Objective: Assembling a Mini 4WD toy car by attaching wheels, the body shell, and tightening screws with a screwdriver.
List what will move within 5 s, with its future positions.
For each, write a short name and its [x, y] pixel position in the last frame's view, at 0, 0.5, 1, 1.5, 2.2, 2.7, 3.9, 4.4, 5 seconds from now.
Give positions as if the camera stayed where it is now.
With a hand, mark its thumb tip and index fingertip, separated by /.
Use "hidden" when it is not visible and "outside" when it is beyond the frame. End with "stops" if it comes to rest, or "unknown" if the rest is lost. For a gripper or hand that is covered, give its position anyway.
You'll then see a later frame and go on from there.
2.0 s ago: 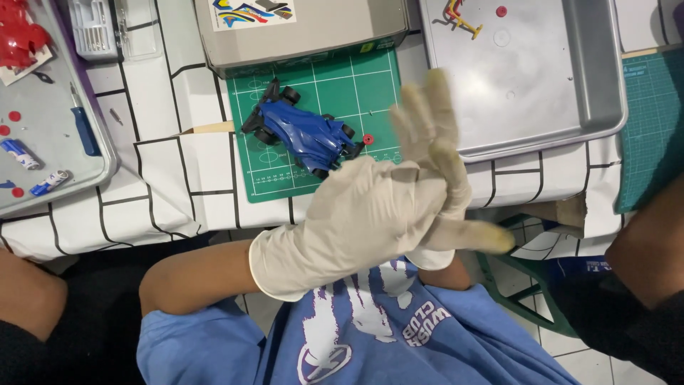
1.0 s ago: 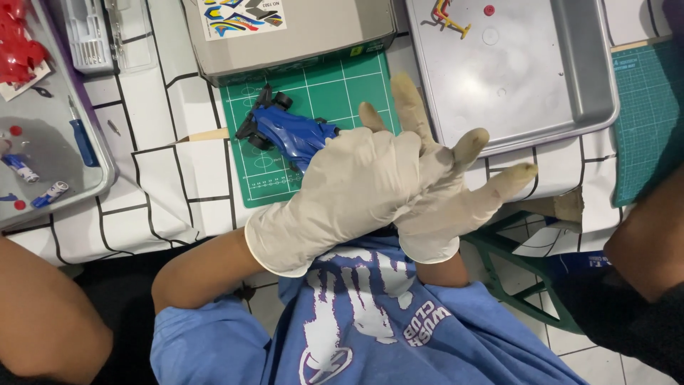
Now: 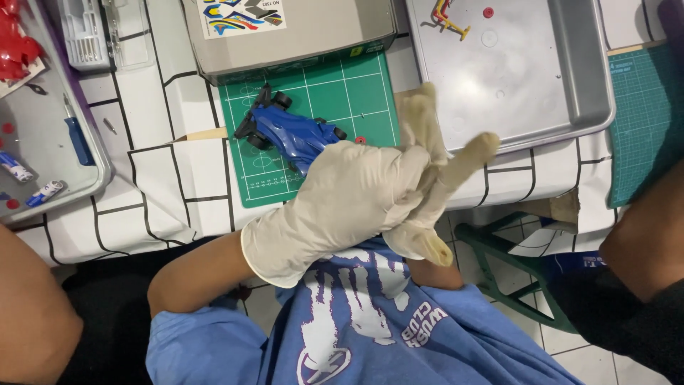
left hand: [426, 177]/[406, 172] [428, 161]/[427, 129] [407, 165]/[408, 161] [419, 165]/[409, 159] [421, 152]/[397, 167] [409, 140]/[388, 165] [402, 143]/[383, 153] [374, 138]/[380, 171] [370, 148]/[337, 147]
right hand: [486, 241]/[506, 120] [540, 166]/[465, 72] [504, 167]/[465, 88] [524, 214]/[492, 106] [464, 144]/[415, 151] [432, 126]/[418, 196] [501, 161]/[435, 88] [503, 165]/[476, 119] [501, 136]/[486, 151]

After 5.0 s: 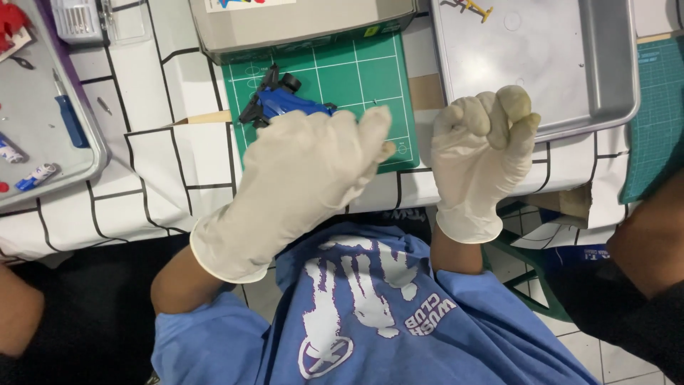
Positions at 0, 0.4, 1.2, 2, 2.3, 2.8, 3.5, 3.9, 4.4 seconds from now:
tiny metal screw: [374, 102] [374, 102] [360, 91] [364, 164] [371, 169] hidden hidden hidden [364, 142]
left hand: [388, 135]/[353, 132] [291, 150]/[282, 135] [244, 168]/[245, 144] [368, 164]/[352, 161] [376, 165]/[372, 156] [365, 157]/[364, 162] [358, 179]/[357, 178] [351, 163]/[353, 144] [373, 149]/[364, 135]
right hand: [533, 125]/[511, 140] [506, 103]/[486, 119] [382, 91]/[376, 93] [387, 169]/[390, 149] [389, 174]/[393, 163] [380, 170]/[386, 158] [377, 164]/[372, 159] [414, 134]/[385, 135] [392, 139]/[395, 135]

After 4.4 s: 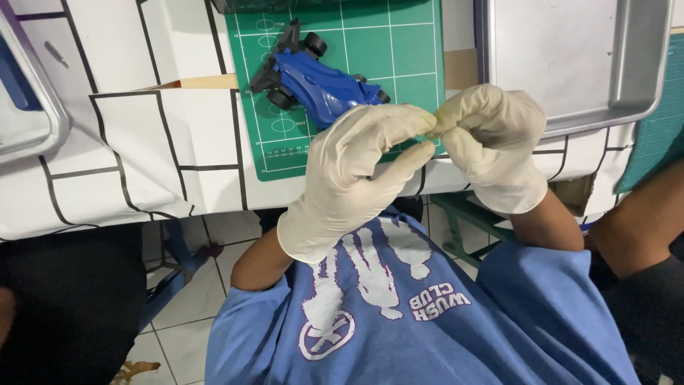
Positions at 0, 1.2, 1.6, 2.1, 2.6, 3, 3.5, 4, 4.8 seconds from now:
tiny metal screw: [434, 136] hidden [416, 98] hidden hidden hidden [445, 134] [404, 96] [403, 102]
left hand: [429, 140]/[422, 123] [403, 107]/[385, 105] [336, 110]/[320, 100] [411, 134]/[415, 141] [405, 155]/[404, 156] [409, 156]/[419, 156] [392, 147]/[391, 116] [404, 156]/[365, 77] [395, 158]/[383, 74]
right hand: [442, 127]/[440, 122] [451, 110]/[453, 122] [428, 102]/[486, 123] [425, 149]/[447, 138] [427, 145]/[437, 142] [429, 165]/[433, 154] [435, 128]/[448, 140] [417, 91]/[415, 103] [421, 97]/[419, 108]

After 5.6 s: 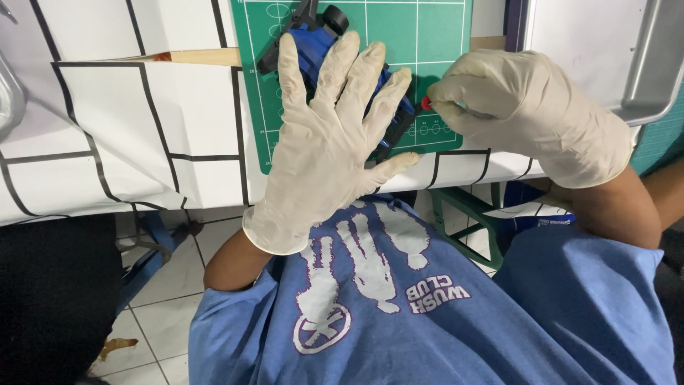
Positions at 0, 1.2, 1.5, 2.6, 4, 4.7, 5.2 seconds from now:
right hand: [458, 93]/[454, 113] [461, 86]/[478, 110] [458, 96]/[464, 114] [447, 96]/[446, 103] [447, 93]/[443, 99] [446, 117]/[452, 58] [447, 98]/[431, 96]

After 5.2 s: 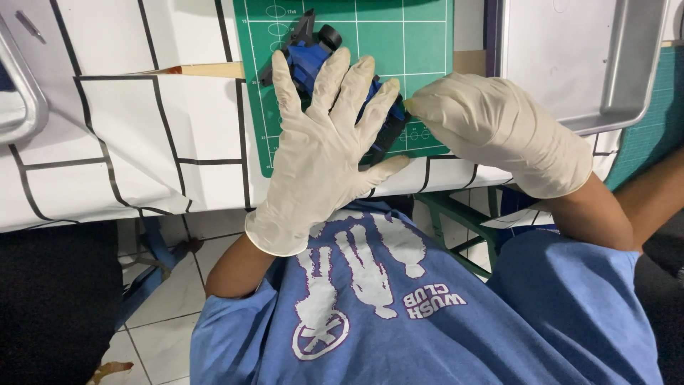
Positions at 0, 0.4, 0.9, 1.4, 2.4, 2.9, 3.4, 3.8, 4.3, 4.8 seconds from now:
blue-handled screwdriver: hidden hidden outside outside outside [25, 40] [422, 124] [546, 75] [462, 112] [456, 118]
tiny metal screw: hidden hidden hidden [423, 111] [423, 111] [423, 111] [423, 111] [423, 111] [411, 138] [409, 139]
left hand: [413, 168]/[401, 78] [411, 169]/[398, 80] [412, 168]/[398, 78] [125, 60]/[52, 30] outside [22, 46]/[49, 19] [461, 120]/[434, 103] [413, 150]/[390, 68] [400, 147]/[385, 108] [396, 145]/[386, 106]
right hand: [432, 105]/[416, 103] [424, 122]/[412, 113] [433, 112]/[415, 113] [456, 125]/[477, 100] [472, 113]/[475, 102] [461, 109]/[461, 102] [446, 96]/[449, 74] [582, 72]/[546, 35] [468, 114]/[443, 81] [463, 124]/[439, 92]

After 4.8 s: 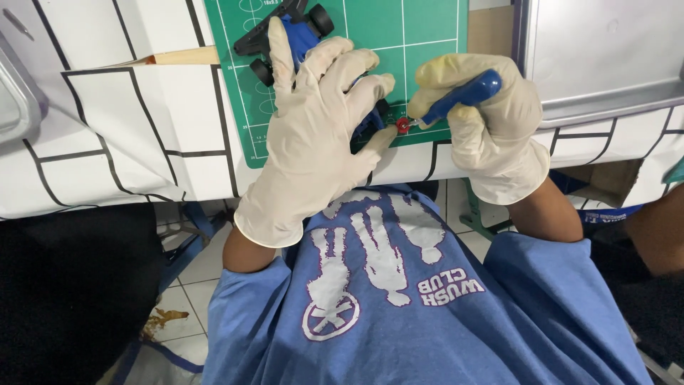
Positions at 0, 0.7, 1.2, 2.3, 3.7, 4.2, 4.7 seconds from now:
blue Mini 4WD toy car: [323, 84] [325, 83] [325, 80] [327, 83] [328, 83] [303, 90] [303, 90]
blue-handled screwdriver: [455, 102] [457, 123] [445, 129] [463, 143] [590, 133] hidden hidden
left hand: [396, 130]/[384, 83] [395, 139]/[387, 84] [396, 137]/[385, 81] [397, 135]/[383, 85] [404, 128]/[381, 83] [413, 127]/[380, 76] [389, 121]/[377, 28]
right hand: [461, 109]/[438, 67] [454, 122]/[436, 120] [456, 160]/[438, 130] [490, 155]/[479, 135] [575, 141]/[503, 99] unknown

